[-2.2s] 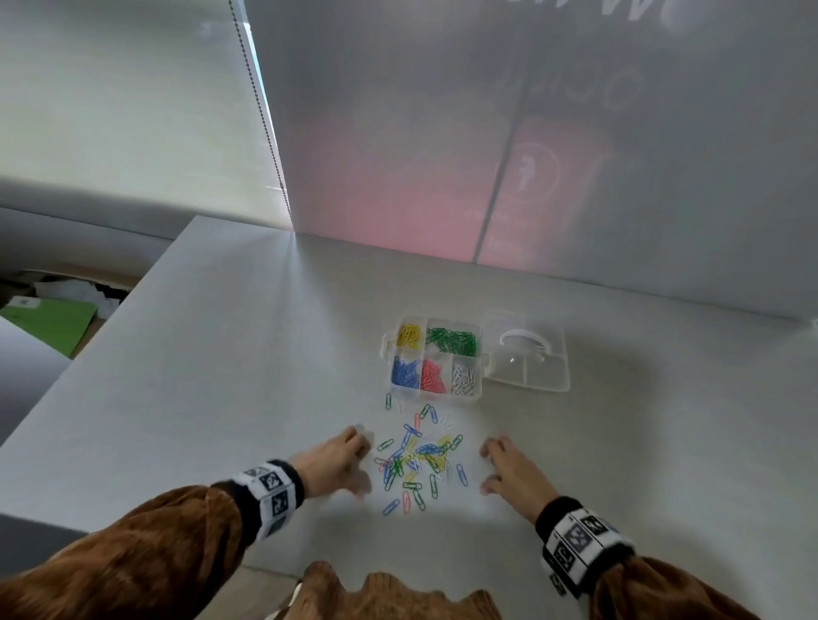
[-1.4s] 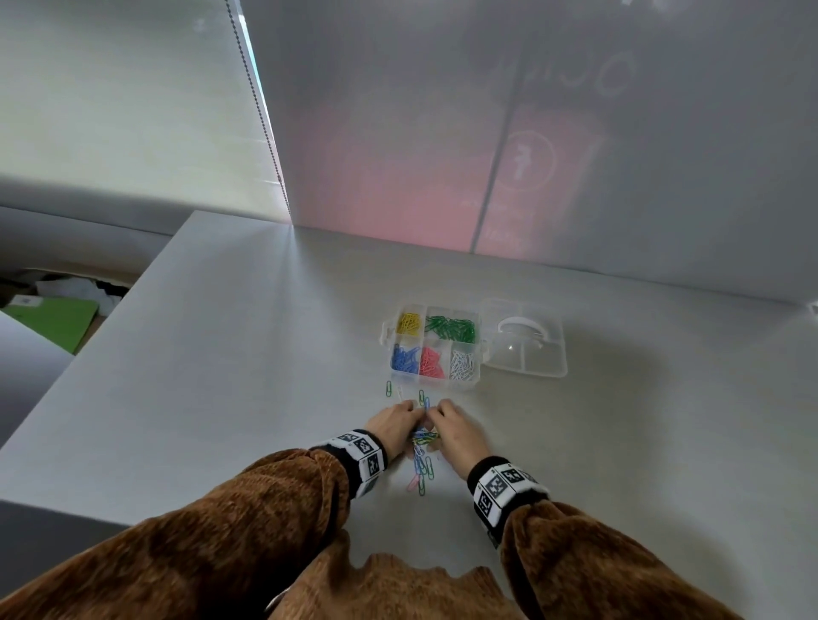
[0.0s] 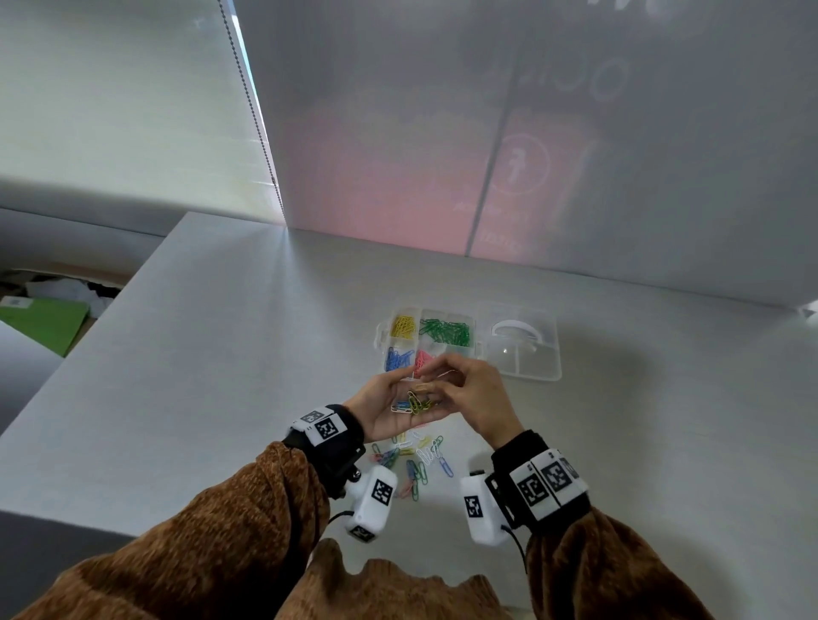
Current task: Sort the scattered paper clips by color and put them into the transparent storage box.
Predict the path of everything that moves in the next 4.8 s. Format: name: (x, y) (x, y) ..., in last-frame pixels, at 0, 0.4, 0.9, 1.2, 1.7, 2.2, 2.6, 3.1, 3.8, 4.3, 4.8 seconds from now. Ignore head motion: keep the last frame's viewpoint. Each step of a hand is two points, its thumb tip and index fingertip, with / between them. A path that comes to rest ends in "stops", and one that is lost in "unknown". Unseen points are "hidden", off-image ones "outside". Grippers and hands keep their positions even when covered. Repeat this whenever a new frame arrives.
handful of mixed paper clips: (414, 403) (413, 403) (412, 398) (407, 398) (411, 405) (412, 402) (405, 400) (406, 400) (371, 402) (371, 392) (376, 393)
bunch of yellow paper clips: (419, 401) (417, 403) (418, 396) (417, 397) (439, 393) (462, 389) (451, 388) (439, 387) (424, 349) (395, 327) (403, 323)
bunch of green paper clips: hidden hidden hidden hidden hidden hidden hidden hidden (366, 403) (365, 392) (382, 387)
left hand: (418, 370)/(452, 385) (414, 358)/(453, 394) (406, 350)/(447, 383) (409, 349)/(450, 389) (419, 361)/(453, 393) (414, 357)/(450, 391) (402, 347)/(440, 391) (404, 347)/(450, 391) (354, 360)/(402, 396) (351, 348)/(404, 383) (366, 341)/(420, 375)
right hand: (432, 383)/(424, 376) (458, 368)/(442, 363) (417, 418)/(421, 384) (421, 407)/(426, 399) (440, 387)/(437, 379) (458, 366)/(445, 366) (415, 402)/(423, 395) (426, 391)/(424, 383) (426, 329)/(410, 329) (409, 317)/(397, 314) (389, 387)/(391, 382)

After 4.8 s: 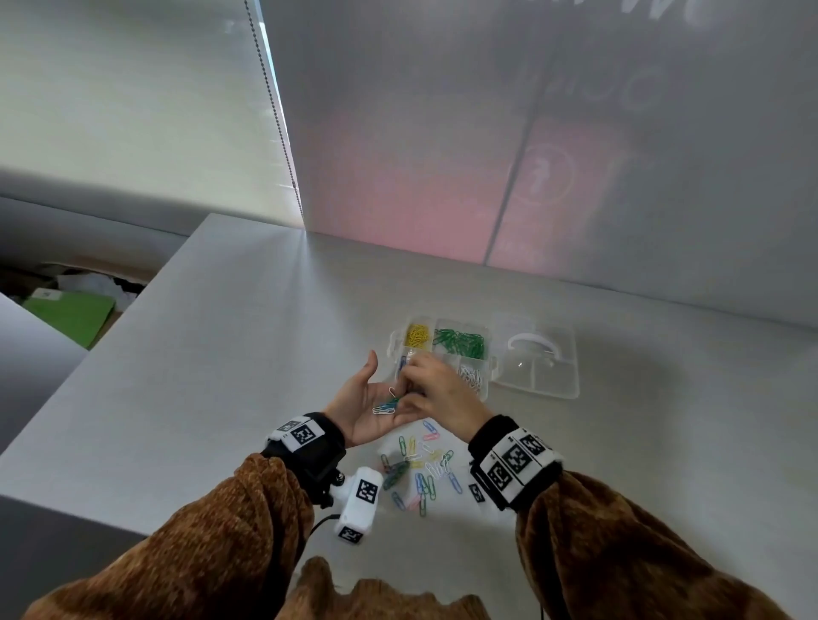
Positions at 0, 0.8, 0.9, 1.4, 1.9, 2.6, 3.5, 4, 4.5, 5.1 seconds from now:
handful of mixed paper clips: (387, 405) (401, 408) (401, 407) (407, 406) (405, 406) (408, 408) (402, 417) (400, 415) (396, 409) (401, 400)
bunch of green paper clips: (394, 398) (425, 391) (434, 383) (438, 377) (442, 387) hidden hidden (433, 393) (447, 365) (459, 339)
left hand: (379, 352)/(432, 389) (388, 346)/(445, 393) (391, 347)/(451, 391) (392, 348)/(446, 391) (391, 345)/(453, 391) (396, 351)/(451, 392) (398, 358)/(453, 388) (388, 351)/(449, 387) (387, 354)/(445, 395) (378, 356)/(431, 391)
right hand: (401, 400)/(403, 394) (419, 402)/(418, 398) (420, 394)/(419, 392) (436, 359)/(427, 372) (429, 403)/(430, 399) (426, 386)/(420, 393) (407, 415)/(411, 406) (408, 408)/(411, 400) (421, 385)/(421, 381) (486, 322)/(480, 332)

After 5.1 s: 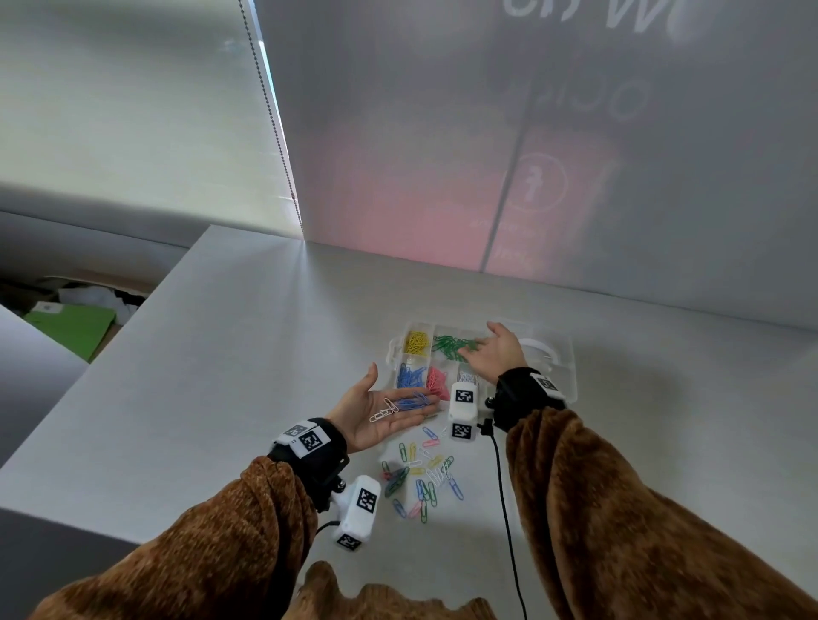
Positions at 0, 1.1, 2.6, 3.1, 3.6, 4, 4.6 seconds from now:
handful of mixed paper clips: (400, 407) (434, 415) (454, 375) hidden hidden hidden hidden
handful of blue, green and white paper clips: hidden hidden hidden hidden hidden (413, 474) (425, 461)
left hand: (378, 363)/(430, 397) (426, 415)/(447, 408) (453, 367)/(460, 369) (443, 354)/(467, 345) (381, 432)/(387, 399) (399, 490)/(406, 442) (410, 460)/(413, 436)
right hand: (483, 328)/(478, 338) (430, 394)/(409, 393) (448, 469)/(431, 441) (459, 460)/(434, 429) (428, 439)/(405, 401) (464, 462)/(449, 440) (424, 471)/(432, 452)

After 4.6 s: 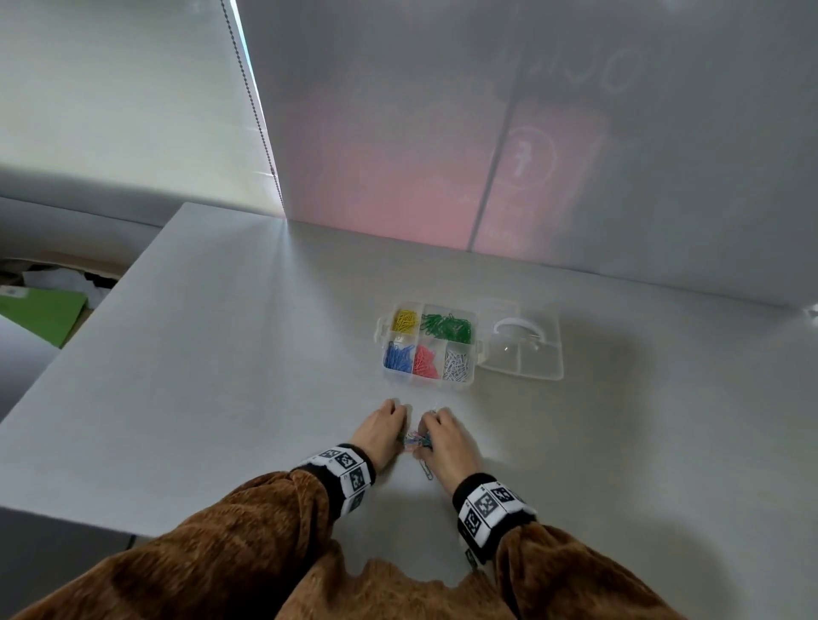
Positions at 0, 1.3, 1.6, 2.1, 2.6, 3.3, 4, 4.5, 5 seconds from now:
handful of blue, green and white paper clips: (414, 440) (409, 394) (412, 391) (415, 401) (412, 404) (393, 400) (391, 403) (394, 404) (367, 406)
bunch of blue paper clips: hidden hidden hidden (415, 398) (414, 401) (422, 391) (431, 382) (445, 364) (459, 364)
bunch of green paper clips: hidden hidden (424, 387) (428, 398) (426, 403) hidden hidden (415, 400) (384, 398)
left hand: (400, 440)/(402, 416) (417, 365)/(439, 370) (426, 365)/(446, 363) (395, 338)/(444, 371) (410, 344)/(450, 382) (414, 370)/(440, 381) (388, 336)/(443, 370) (380, 343)/(434, 386) (349, 350)/(404, 385)
right hand: (414, 450)/(422, 431) (409, 375)/(403, 374) (423, 363)/(419, 359) (423, 367)/(425, 365) (418, 362)/(421, 359) (418, 396)/(416, 385) (408, 400)/(410, 391) (421, 377)/(426, 370) (478, 347)/(447, 348)

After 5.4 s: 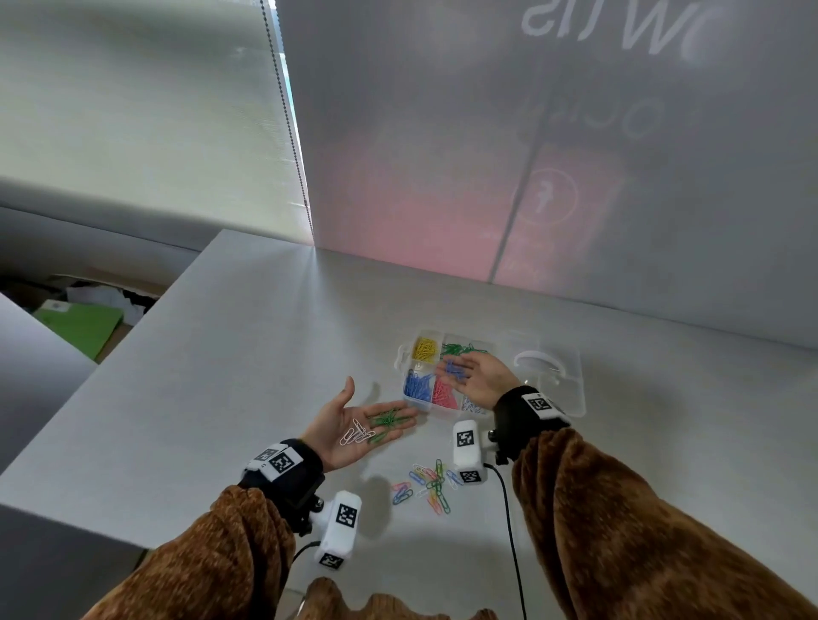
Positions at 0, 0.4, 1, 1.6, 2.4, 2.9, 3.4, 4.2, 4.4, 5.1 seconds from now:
handful of blue, green and white paper clips: (371, 428) (373, 425) (385, 425) (383, 430) (380, 426) (395, 430) hidden hidden hidden hidden
bunch of blue paper clips: (455, 372) (417, 386) (417, 386) hidden hidden hidden hidden hidden hidden hidden
bunch of green paper clips: (385, 421) (389, 416) (403, 421) (424, 404) (423, 416) (502, 384) (543, 383) (473, 350) (468, 355) hidden
left hand: (354, 374)/(409, 407) (352, 369)/(410, 403) (386, 368)/(429, 407) (385, 368)/(434, 406) (375, 370)/(428, 407) (405, 402)/(428, 434) (459, 334)/(467, 383) (361, 436)/(372, 434) (384, 472)/(388, 441) (404, 501)/(425, 445)
right hand: (462, 356)/(445, 360) (418, 367)/(405, 360) (420, 404)/(416, 405) (408, 415)/(414, 405) (405, 434)/(405, 422) (492, 386)/(494, 391) (538, 390)/(540, 388) (478, 357)/(470, 348) (476, 390)/(467, 387) (444, 518)/(458, 461)

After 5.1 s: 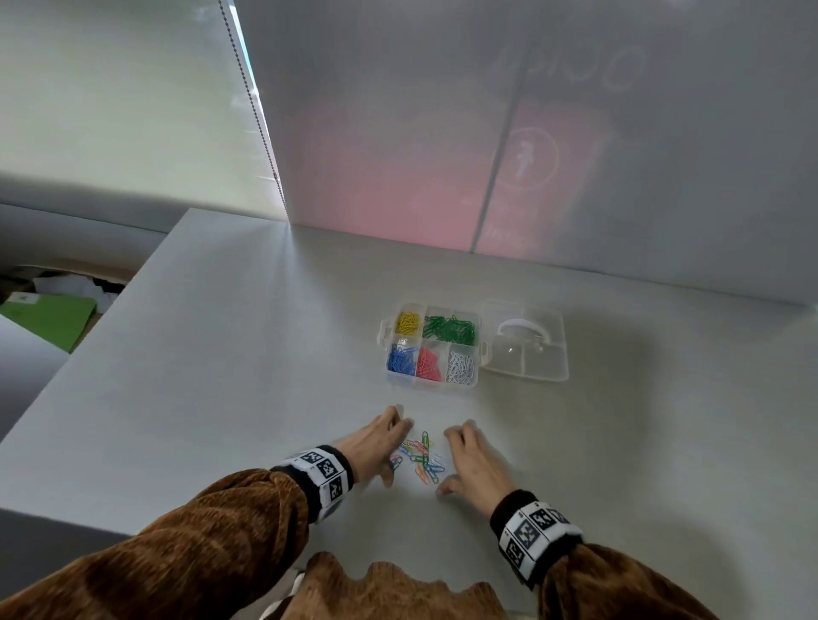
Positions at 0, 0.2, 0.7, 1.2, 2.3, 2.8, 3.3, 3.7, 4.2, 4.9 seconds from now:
pile of colored paper clips: (419, 459) (421, 453) (420, 436) (425, 411) (412, 395) (423, 392) (406, 399) (418, 401) (408, 410) (415, 409)
left hand: (392, 474)/(411, 418) (401, 465)/(416, 424) (400, 443)/(409, 433) (411, 417)/(432, 408) (408, 348)/(449, 374) (436, 393)/(453, 378) (422, 388)/(441, 385) (393, 342)/(451, 384) (400, 344)/(461, 389) (413, 356)/(456, 398)
right hand: (432, 488)/(445, 432) (422, 480)/(429, 434) (415, 439)/(419, 432) (432, 411)/(435, 409) (424, 402)/(426, 393) (459, 355)/(452, 354) (420, 406)/(423, 401) (453, 366)/(447, 357) (415, 380)/(419, 378) (440, 403)/(446, 395)

